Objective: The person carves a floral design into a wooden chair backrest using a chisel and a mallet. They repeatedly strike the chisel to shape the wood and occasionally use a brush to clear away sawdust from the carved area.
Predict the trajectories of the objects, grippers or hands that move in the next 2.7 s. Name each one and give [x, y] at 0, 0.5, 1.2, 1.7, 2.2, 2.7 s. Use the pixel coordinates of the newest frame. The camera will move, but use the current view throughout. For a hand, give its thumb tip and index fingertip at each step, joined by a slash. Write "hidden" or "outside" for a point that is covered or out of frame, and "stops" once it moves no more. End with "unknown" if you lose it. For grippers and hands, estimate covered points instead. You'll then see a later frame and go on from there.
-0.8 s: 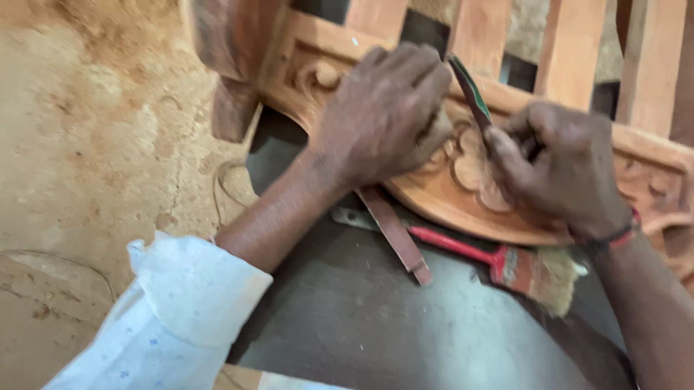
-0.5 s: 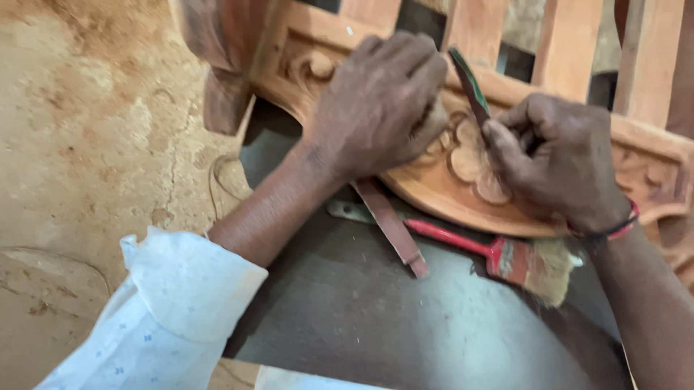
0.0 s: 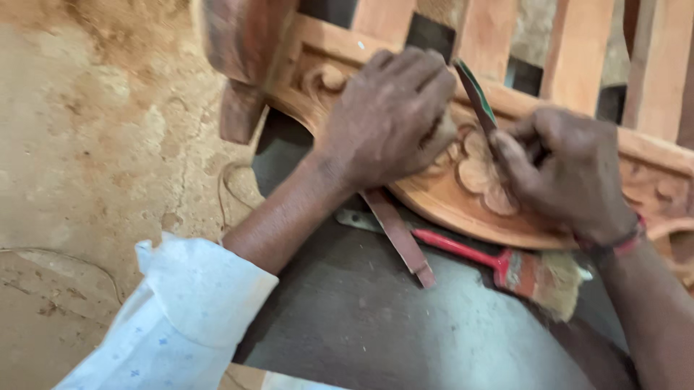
folded green-backed sandpaper strip: [478, 103] [486, 107] [484, 102] [472, 118] stops
left hand: [452, 120]/[438, 91] [450, 116]/[438, 88] [447, 123]/[439, 98] [433, 108]/[428, 95] [428, 97]/[416, 92] [422, 92]/[411, 86]

